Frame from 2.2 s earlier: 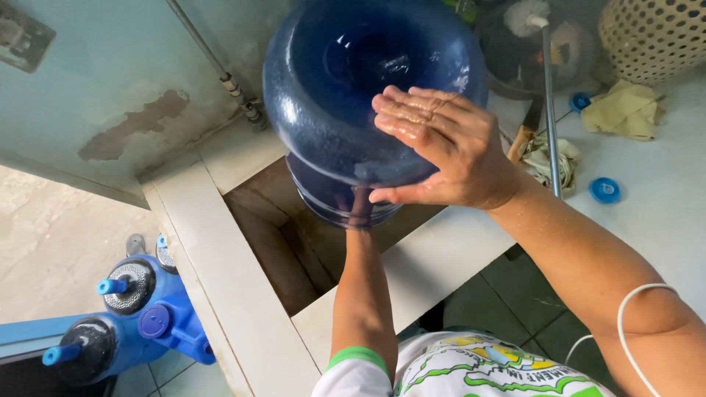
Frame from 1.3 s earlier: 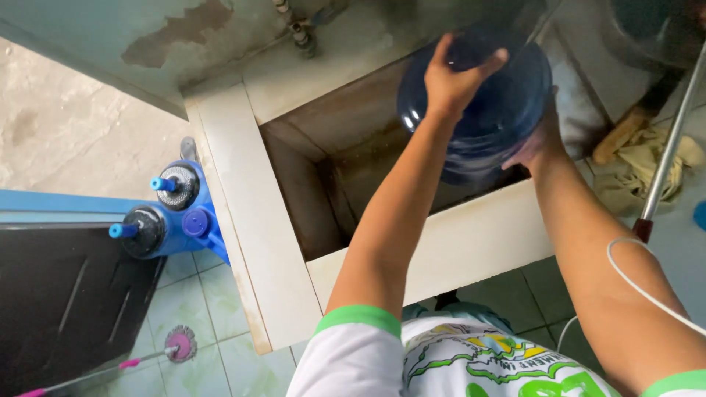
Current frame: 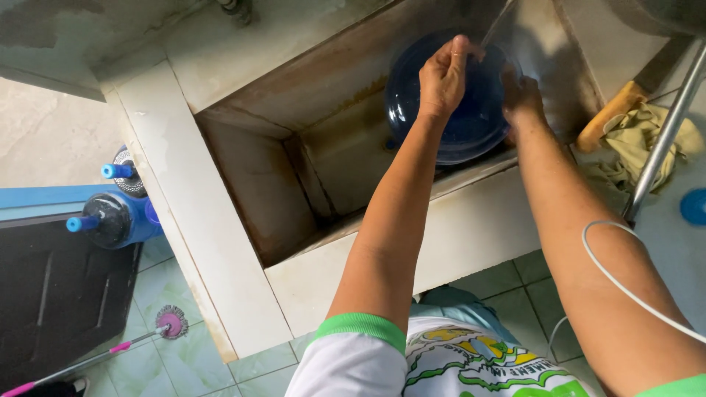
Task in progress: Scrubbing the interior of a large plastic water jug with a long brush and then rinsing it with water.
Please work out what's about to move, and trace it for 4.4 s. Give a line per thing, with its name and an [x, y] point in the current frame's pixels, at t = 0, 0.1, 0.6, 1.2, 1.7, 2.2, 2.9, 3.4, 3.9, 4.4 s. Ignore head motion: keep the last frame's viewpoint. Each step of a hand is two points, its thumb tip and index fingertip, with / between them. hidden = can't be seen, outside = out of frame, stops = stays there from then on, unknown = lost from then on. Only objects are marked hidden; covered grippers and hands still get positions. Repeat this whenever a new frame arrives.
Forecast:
large blue plastic water jug: [452, 97] [453, 98] [452, 95] [454, 96] [454, 97] [452, 98] [453, 95] [434, 108] [312, 80] [344, 21]
left hand: [466, 40]/[481, 55] [466, 42]/[480, 53] [465, 39]/[478, 56] [469, 38]/[481, 54] [469, 38]/[479, 54] [467, 40]/[477, 58] [470, 36]/[481, 52] [444, 77]/[417, 71] [44, 193]/[86, 161] [52, 186]/[83, 150]
right hand: [509, 64]/[517, 79] [508, 62]/[518, 77] [507, 60]/[514, 74] [509, 58]/[514, 73] [509, 59]/[514, 76] [507, 63]/[510, 77] [511, 56]/[506, 73] [490, 76]/[498, 64] outside outside

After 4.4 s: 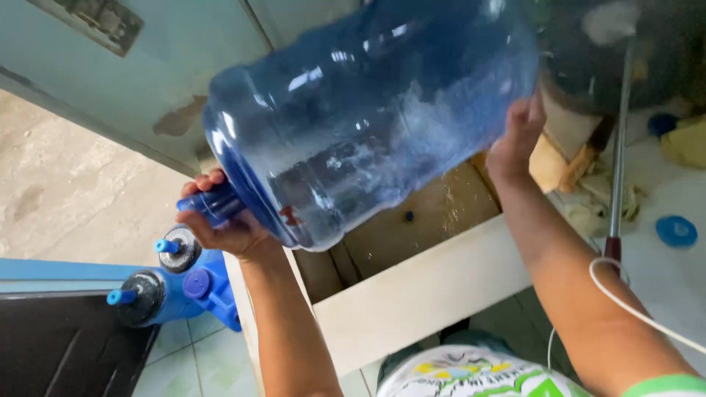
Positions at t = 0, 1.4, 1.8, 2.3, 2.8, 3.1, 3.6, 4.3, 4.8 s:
large blue plastic water jug: [370, 116] [363, 135] [362, 135] [405, 142] [449, 160] [463, 162] [466, 159] [479, 149] [498, 140]
left hand: [179, 211]/[200, 191] [382, 194]/[371, 190] [377, 182]/[389, 176] [302, 209]/[295, 203] [462, 131]/[439, 119] [491, 135]/[475, 117] [485, 138]/[467, 125] [489, 138]/[472, 123] [508, 134]/[494, 119]
right hand: [506, 96]/[496, 90] [341, 224]/[358, 136] [346, 239]/[352, 156] [487, 128]/[502, 110] [502, 125]/[471, 135] [501, 139]/[499, 139] [483, 152]/[496, 139] [669, 89]/[673, 82] [642, 98]/[638, 96]

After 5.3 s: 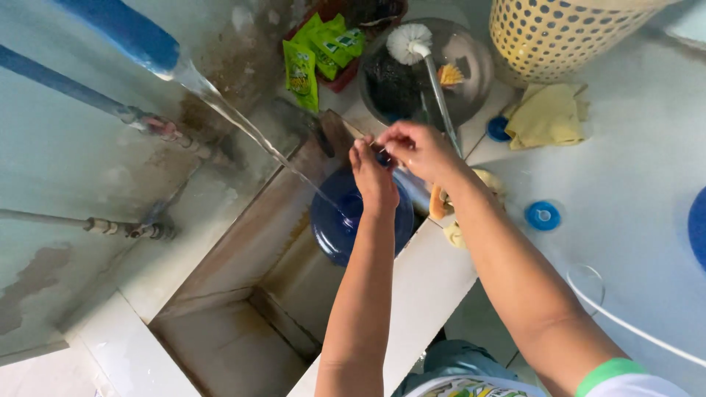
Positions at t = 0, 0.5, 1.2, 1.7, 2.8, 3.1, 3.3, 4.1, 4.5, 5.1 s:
small blue jug cap: [382, 156] [357, 232] [326, 268] [407, 120] [383, 129] [378, 131] [365, 216] [276, 300] [281, 304] [263, 312]
orange scrub brush: [450, 75] [429, 74] [423, 107] [416, 89] [430, 43] [418, 106] [404, 134] [243, 321] [246, 338] [268, 331]
long metal-handled bottle brush: [443, 110] [456, 98] [487, 274] stops
left hand: [362, 139]/[375, 135] [344, 215]/[367, 222] [314, 247]/[336, 255] [432, 107]/[400, 71] [427, 102]/[419, 99] [388, 122]/[386, 125] [341, 192]/[370, 198] [257, 302]/[273, 278] [261, 290]/[278, 281] [240, 305]/[259, 287]
right hand: [393, 140]/[388, 135] [413, 107]/[421, 101] [415, 98]/[433, 97] [414, 52]/[420, 89] [442, 47]/[431, 59] [425, 98]/[435, 95] [410, 126]/[414, 124] [264, 314]/[270, 306] [269, 319]/[275, 311] [280, 319]/[286, 311]

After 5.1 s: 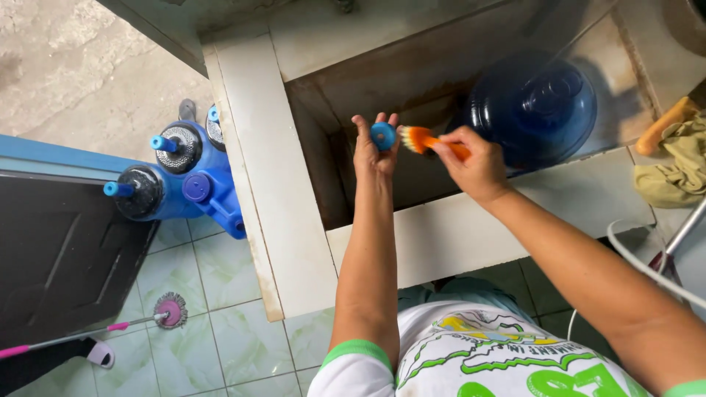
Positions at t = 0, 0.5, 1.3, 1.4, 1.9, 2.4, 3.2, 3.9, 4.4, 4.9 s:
small blue jug cap: [382, 137] [411, 141] [411, 142] [411, 142] [411, 143] [429, 152] [549, 58] [534, 53] [523, 49] [512, 40]
orange scrub brush: [428, 142] [412, 126] [411, 129] [404, 124] [414, 129] [441, 135] outside outside stops
left hand: [357, 118]/[373, 117] [384, 123]/[407, 114] [364, 130]/[405, 114] [360, 130]/[409, 114] [355, 128]/[400, 118] [380, 112]/[420, 111] outside/[553, 28] [535, 18]/[538, 15] [545, 49]/[535, 22] [504, 44]/[509, 49]
right hand: [429, 144]/[437, 140] [420, 135]/[429, 132] [421, 135]/[428, 129] [420, 136]/[428, 131] [422, 137]/[430, 132] [445, 138]/[453, 133] outside [553, 6]/[522, 16] [544, 24]/[532, 35] [517, 46]/[525, 51]

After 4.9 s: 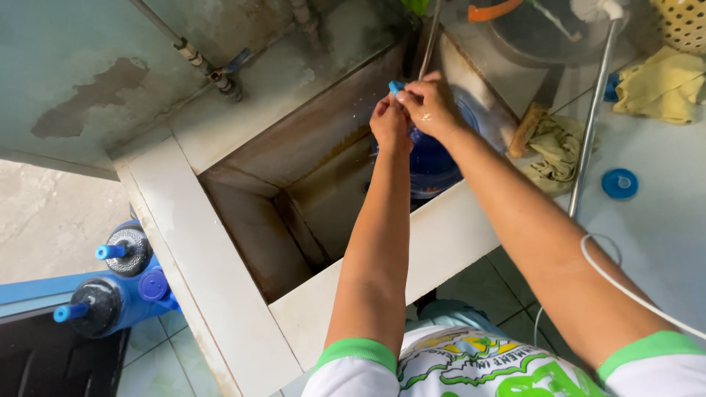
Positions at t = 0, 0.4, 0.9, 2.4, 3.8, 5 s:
large blue plastic water jug: [436, 149] [436, 149] [436, 149] [411, 152] [333, 157] [452, 153]
small blue jug cap: [396, 88] [400, 97] [409, 93] hidden [446, 132] [522, 153]
left hand: [392, 92]/[399, 94] [396, 91]/[410, 107] [391, 110]/[392, 116] [428, 131]/[406, 117] [221, 237]/[255, 219] [375, 171]/[390, 183]
right hand: [399, 94]/[409, 95] [400, 117]/[410, 97] [412, 68]/[395, 81] [445, 149]/[460, 138] [381, 146]/[418, 107] [485, 166]/[515, 131]

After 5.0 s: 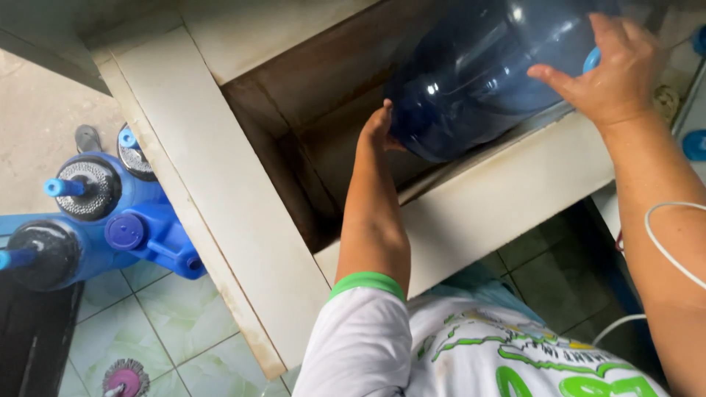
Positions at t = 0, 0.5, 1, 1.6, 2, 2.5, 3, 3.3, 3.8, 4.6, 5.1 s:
large blue plastic water jug: [491, 72] [469, 84] [382, 88] [396, 76] [393, 91] [408, 81] [403, 86] [398, 89] [396, 81] [385, 67] [294, 52]
small blue jug cap: [592, 61] [531, 95] [432, 75] hidden hidden hidden hidden [416, 65] [417, 72] hidden hidden
left hand: [388, 97]/[399, 115] [392, 112]/[388, 120] [357, 67]/[339, 59] [359, 81]/[331, 84] [348, 85]/[316, 77] [340, 82]/[314, 65] [341, 81]/[324, 67] [347, 83]/[335, 68] [344, 82]/[338, 65] [312, 79]/[299, 65] [191, 124]/[205, 77]
right hand: [543, 77]/[592, 33] [492, 106]/[531, 60] [407, 86]/[401, 53] [388, 117]/[378, 93] [370, 116]/[361, 93] [381, 53]/[377, 33] [397, 61]/[396, 38] [396, 67]/[402, 38] [391, 71]/[395, 47] [446, 12]/[451, 31] outside

